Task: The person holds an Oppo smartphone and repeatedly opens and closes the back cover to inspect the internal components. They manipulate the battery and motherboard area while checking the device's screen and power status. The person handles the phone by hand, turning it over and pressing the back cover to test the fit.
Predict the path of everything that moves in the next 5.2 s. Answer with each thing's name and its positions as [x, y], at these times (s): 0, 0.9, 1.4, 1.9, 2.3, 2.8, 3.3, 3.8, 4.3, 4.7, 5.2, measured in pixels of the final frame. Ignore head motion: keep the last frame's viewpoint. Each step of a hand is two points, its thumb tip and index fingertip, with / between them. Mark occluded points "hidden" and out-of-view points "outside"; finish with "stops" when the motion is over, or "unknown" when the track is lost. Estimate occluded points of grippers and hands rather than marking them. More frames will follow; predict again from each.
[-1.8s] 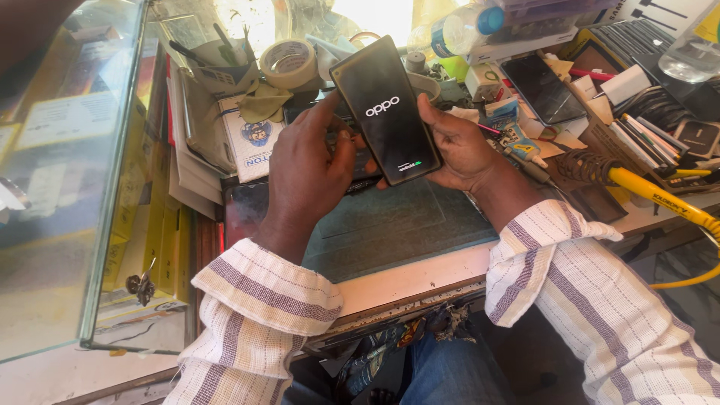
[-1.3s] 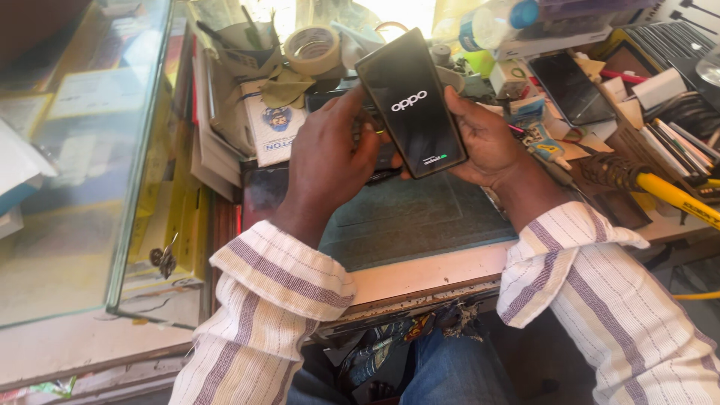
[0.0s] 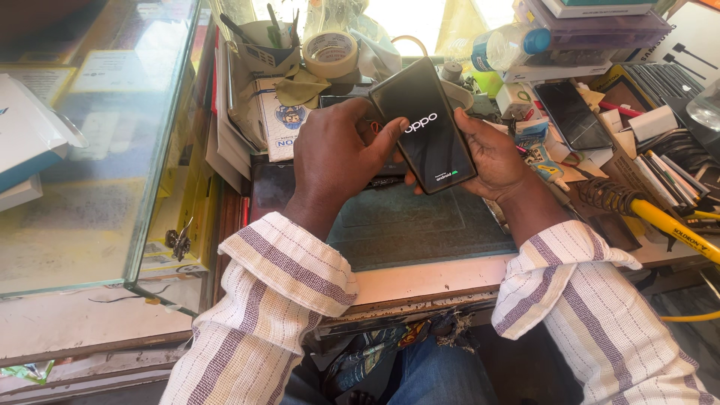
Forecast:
left hand: [404, 123]/[371, 139] [367, 90]/[359, 112] [368, 93]/[363, 112] [369, 95]/[369, 112] [369, 96]/[365, 118] stops

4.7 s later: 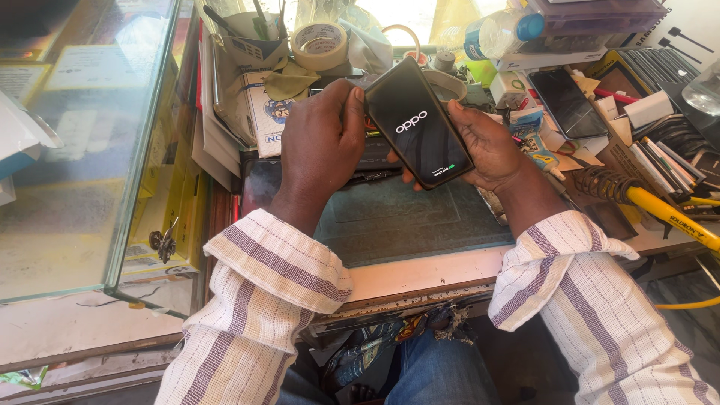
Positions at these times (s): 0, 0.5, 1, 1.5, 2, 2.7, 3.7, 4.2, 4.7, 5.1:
Oppo smartphone with open back: [417, 124] [417, 123] [418, 124] [418, 123] [416, 124] [417, 122] [395, 155] [398, 158] stops
left hand: [358, 88]/[355, 110] [358, 88]/[357, 111] [359, 87]/[358, 109] [370, 97]/[365, 101] [393, 120]/[366, 100] [375, 92]/[369, 94] [375, 108]/[364, 128] [390, 126]/[373, 131] stops
right hand: [456, 96]/[397, 116] [455, 96]/[397, 117] [456, 96]/[398, 118] [456, 95]/[398, 116] [455, 96]/[399, 119] [453, 97]/[400, 121] [411, 199]/[389, 121] [414, 197]/[390, 128] [413, 197]/[391, 132] [418, 201]/[390, 130]

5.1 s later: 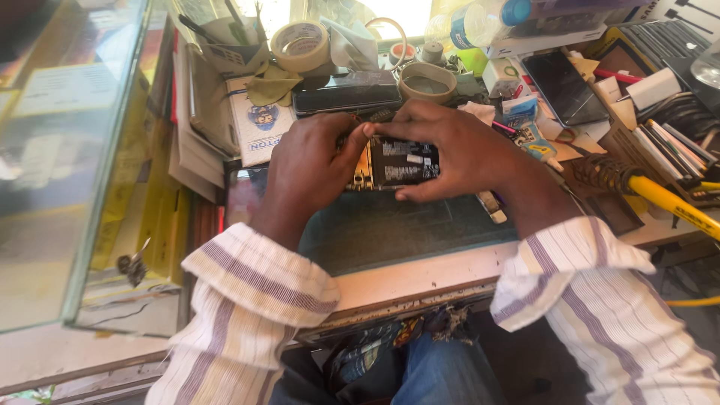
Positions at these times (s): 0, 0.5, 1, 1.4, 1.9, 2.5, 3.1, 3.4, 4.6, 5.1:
Oppo smartphone with open back: [382, 162] [408, 285] [406, 208] [390, 169] [394, 170] [403, 153] [405, 164] [404, 172] [402, 166] [400, 167]
black phone with dark glossy screen: [248, 196] [248, 196] [248, 196] [248, 196] [248, 196] [280, 183] [382, 60] [393, 85] [351, 85] [351, 85]
left hand: [369, 127]/[358, 132] [410, 256]/[398, 246] [413, 216]/[391, 167] [373, 218]/[377, 130] [367, 126]/[358, 105] [317, 214]/[266, 172] [358, 112]/[363, 80] [374, 111]/[404, 86] [377, 203]/[382, 131] [377, 206]/[385, 131]
right hand: [404, 200]/[372, 128] [419, 321]/[403, 246] [424, 245]/[400, 168] [405, 206]/[381, 133] [408, 208]/[388, 139] [416, 191]/[398, 123] [420, 201]/[398, 131] [422, 207]/[399, 140] [417, 204]/[397, 127] [411, 209]/[393, 130]

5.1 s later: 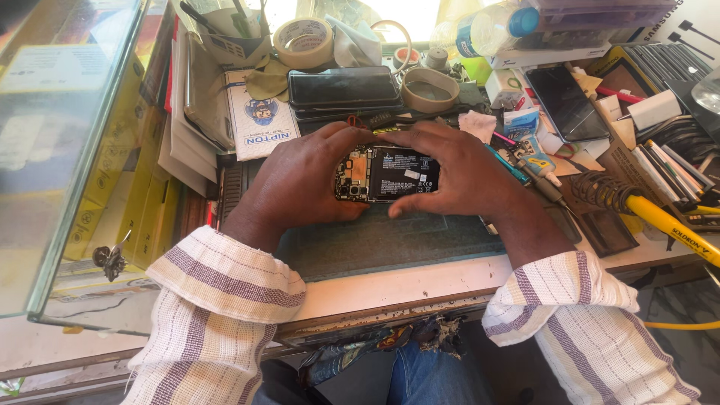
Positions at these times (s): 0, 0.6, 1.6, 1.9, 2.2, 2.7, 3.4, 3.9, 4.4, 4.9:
Oppo smartphone with open back: [386, 174] [393, 143] [401, 171] [400, 170] [401, 170] [407, 158] [426, 119] [419, 121] [413, 119] [392, 127]
left hand: [360, 213]/[372, 136] [376, 171]/[368, 161] [383, 164]/[384, 165] [384, 164]/[384, 165] [383, 165]/[381, 165] [384, 155]/[378, 160] [395, 178]/[367, 179] [386, 160]/[363, 173] [386, 155]/[363, 169] [380, 145]/[378, 146]
right hand: [395, 218]/[381, 136] [399, 150]/[407, 121] [414, 144]/[400, 136] [411, 146]/[398, 138] [412, 144]/[399, 136] [426, 154]/[417, 134] [417, 156]/[412, 143] [414, 158]/[412, 144] [413, 156]/[413, 152] [404, 163]/[401, 158]

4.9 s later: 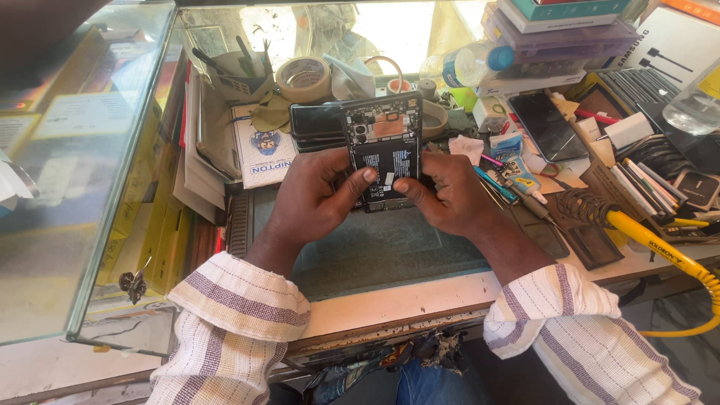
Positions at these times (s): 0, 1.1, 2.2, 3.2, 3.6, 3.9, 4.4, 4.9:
Oppo smartphone with open back: [385, 152] [377, 147] [370, 132] [402, 123] [401, 126] [396, 130] [392, 137] [392, 139]
left hand: [373, 170]/[372, 170] [368, 165]/[372, 165] [365, 161]/[349, 177] [369, 166]/[345, 181] [367, 173]/[354, 179] [365, 169]/[352, 180] [350, 167]/[351, 174] [344, 174]/[359, 168]
right hand: [397, 185]/[395, 180] [395, 189]/[394, 186] [391, 185]/[401, 132] [460, 135]/[377, 133] [460, 138]/[376, 132] [458, 142]/[372, 141] [447, 153]/[361, 159] [446, 153]/[360, 160]

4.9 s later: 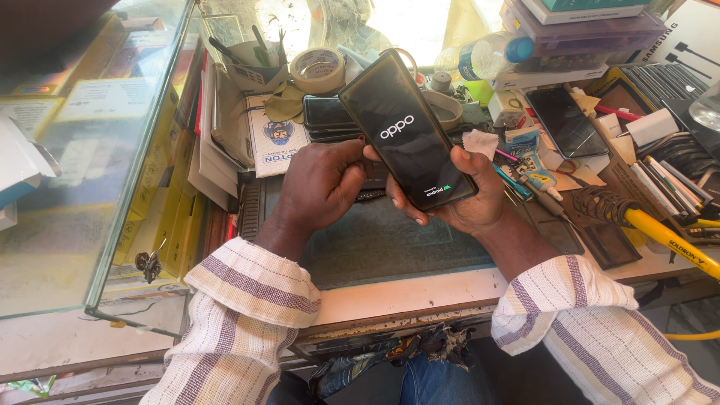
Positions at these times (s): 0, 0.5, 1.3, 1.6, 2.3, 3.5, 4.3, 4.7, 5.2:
Oppo smartphone with open back: [406, 130] [394, 144] [392, 151] [390, 151] [385, 154] stops
left hand: [357, 166]/[371, 161] [379, 158]/[373, 124] [365, 135]/[363, 143] [372, 140]/[364, 143] [377, 152]/[369, 145] [362, 151]/[374, 111] [386, 208]/[387, 115] [381, 206]/[390, 123] [384, 187]/[381, 139]
right hand: [462, 145]/[374, 152] [442, 168]/[382, 170] [439, 176]/[380, 179] [439, 176]/[382, 180] [429, 185]/[384, 180] [408, 214]/[373, 145] [393, 217]/[389, 126] [391, 221]/[386, 130] [413, 205]/[373, 165]

